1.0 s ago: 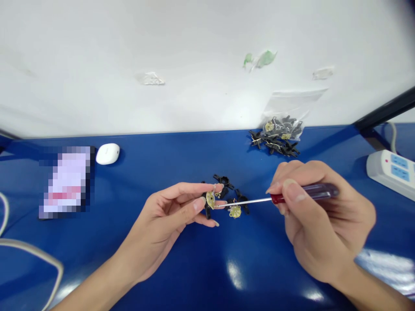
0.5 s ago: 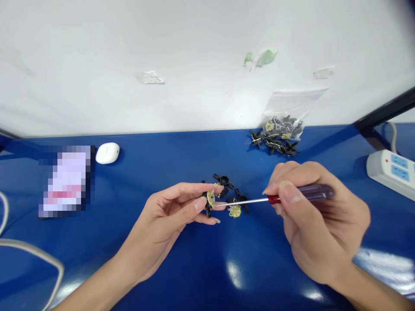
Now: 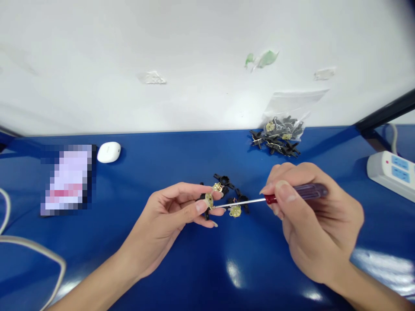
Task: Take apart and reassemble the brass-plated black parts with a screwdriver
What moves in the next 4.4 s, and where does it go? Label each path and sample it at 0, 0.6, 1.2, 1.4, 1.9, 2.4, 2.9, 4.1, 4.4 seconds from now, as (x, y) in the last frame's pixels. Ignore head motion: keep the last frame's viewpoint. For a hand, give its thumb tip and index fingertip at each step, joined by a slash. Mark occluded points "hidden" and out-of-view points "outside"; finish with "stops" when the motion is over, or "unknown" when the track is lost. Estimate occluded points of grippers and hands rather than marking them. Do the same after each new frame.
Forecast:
screwdriver with red and purple handle: (269, 199) (269, 202) (260, 194) (257, 191) (257, 193) (254, 191) (252, 191) (251, 194) (249, 191)
black winged assembly with brass plate: (207, 202) (207, 203) (206, 202) (206, 202) (205, 202) (202, 202) (202, 201) (199, 202) (196, 195)
left hand: (213, 202)/(216, 194) (213, 201)/(215, 193) (213, 200)/(215, 193) (214, 201)/(215, 193) (211, 201)/(213, 192) (209, 200)/(211, 191) (208, 200)/(210, 191) (207, 199)/(207, 190) (203, 196)/(205, 187)
right hand: (276, 186)/(271, 203) (263, 187)/(273, 211) (263, 180)/(254, 176) (268, 177)/(254, 170) (263, 180)/(248, 178) (265, 177)/(248, 182) (266, 180)/(250, 183) (255, 183)/(243, 187) (254, 175)/(241, 184)

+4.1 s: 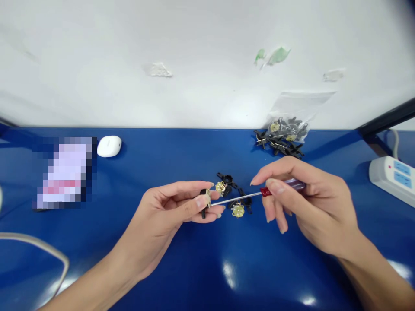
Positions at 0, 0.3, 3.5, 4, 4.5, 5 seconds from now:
screwdriver with red and purple handle: (261, 193) (259, 190) hidden hidden (228, 243) (231, 245)
black winged assembly with brass plate: (206, 200) (203, 192) (196, 189) (197, 185) (198, 188) (199, 191)
left hand: (214, 197)/(213, 188) (210, 193)/(212, 184) (209, 196)/(206, 172) (203, 189)/(199, 172) (203, 193)/(201, 176) (203, 196)/(205, 177)

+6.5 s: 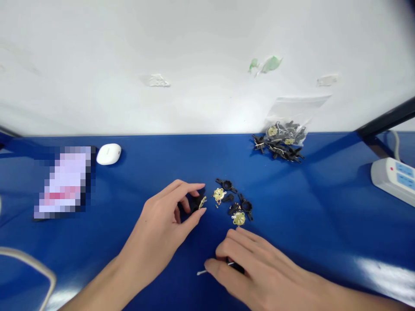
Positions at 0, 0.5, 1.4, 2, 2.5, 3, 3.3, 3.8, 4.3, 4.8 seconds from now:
screwdriver with red and purple handle: (233, 263) (233, 255) (232, 252) stops
black winged assembly with brass plate: (200, 202) (200, 202) (197, 193) (197, 200) (196, 201) (197, 200) (196, 205) (201, 201) stops
black plastic winged cap: (246, 206) (246, 206) (246, 206) (246, 206) (246, 205) (246, 204) (247, 205) (250, 197) (253, 193) (232, 228)
left hand: (202, 206)/(208, 190) (198, 205)/(207, 191) (198, 196)/(206, 180) (199, 202)/(203, 194) (199, 203)/(205, 197) (201, 203)/(204, 198) (203, 208)/(203, 203) (204, 200)/(203, 178) (210, 208)/(216, 194) (226, 232)/(238, 221)
right hand: (220, 281)/(206, 267) (220, 262)/(212, 263) (223, 246)/(216, 247) (224, 249)/(216, 250) (243, 215)/(232, 213) (251, 206)/(245, 203) (249, 208)/(243, 202) (256, 201)/(250, 194) (257, 203)/(254, 194) (240, 237)/(232, 226)

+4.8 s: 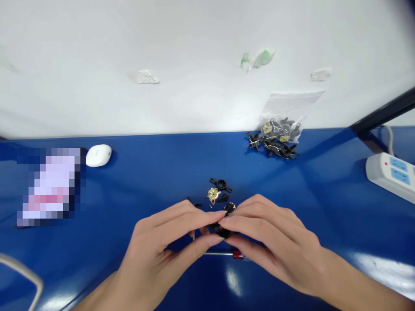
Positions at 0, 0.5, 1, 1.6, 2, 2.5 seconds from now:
black plastic winged cap: (229, 208) (229, 208) (228, 206) (213, 223) (210, 220) (209, 220)
left hand: (217, 235)/(228, 223) (218, 237)/(223, 233) (214, 232)/(219, 221) (214, 227)/(222, 222) (213, 222)/(219, 217) (213, 223)/(216, 217)
right hand: (232, 239)/(223, 228) (238, 211)/(233, 206) (238, 209)/(233, 207) (242, 224)/(233, 218) (242, 210)/(240, 214) (240, 211)/(239, 216)

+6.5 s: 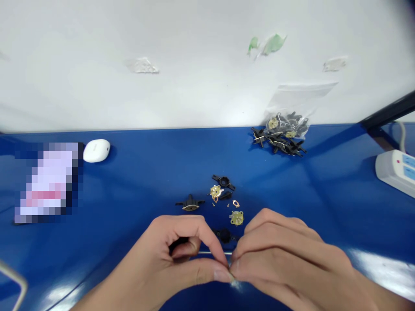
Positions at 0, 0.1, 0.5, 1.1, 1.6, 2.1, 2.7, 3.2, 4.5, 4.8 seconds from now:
black plastic winged cap: hidden hidden hidden hidden (173, 213) (206, 228) (206, 225) (209, 226) (224, 243) (223, 237)
tiny thin metal piece: (231, 271) (231, 271) (246, 229) (251, 226) (249, 221) (246, 222) (246, 226) (243, 230) (236, 242) (234, 245)
left hand: (229, 268)/(219, 274) (228, 262)/(224, 266) (184, 241)/(235, 224) (186, 248)/(234, 227) (179, 233)/(200, 202) (221, 230)/(222, 210) (213, 229)/(223, 200) (215, 231)/(219, 200) (226, 248)/(234, 240) (222, 241)/(233, 231)
right hand: (246, 264)/(233, 279) (244, 262)/(235, 275) (250, 227)/(254, 231) (249, 231)/(254, 233) (251, 225)/(258, 227) (249, 227)/(256, 231) (251, 235)/(251, 232) (251, 236)/(250, 237) (243, 246)/(239, 253) (243, 246)/(241, 254)

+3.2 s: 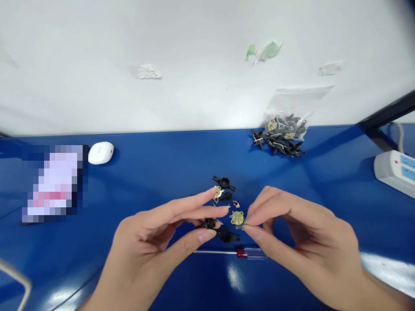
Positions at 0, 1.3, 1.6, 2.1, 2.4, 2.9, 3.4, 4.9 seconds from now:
black plastic winged cap: (209, 224) (223, 240) (222, 235) (227, 240) (227, 243) (228, 247) (237, 213) (230, 232)
tiny thin metal piece: (242, 227) (235, 239) (233, 241) (232, 247) hidden hidden hidden hidden
left hand: (215, 228)/(219, 199) (226, 245)/(232, 237) (222, 239)/(232, 228) (223, 244)/(233, 237) (229, 249)/(231, 218) (234, 252)/(231, 211) (209, 233)/(227, 226) (217, 234)/(233, 231)
right hand: (249, 234)/(248, 234) (242, 243)/(237, 248) (242, 243)/(240, 250) (240, 244)/(237, 254) (231, 248)/(233, 242) (230, 249)/(223, 247) (237, 221)/(236, 215) (225, 240)/(224, 233)

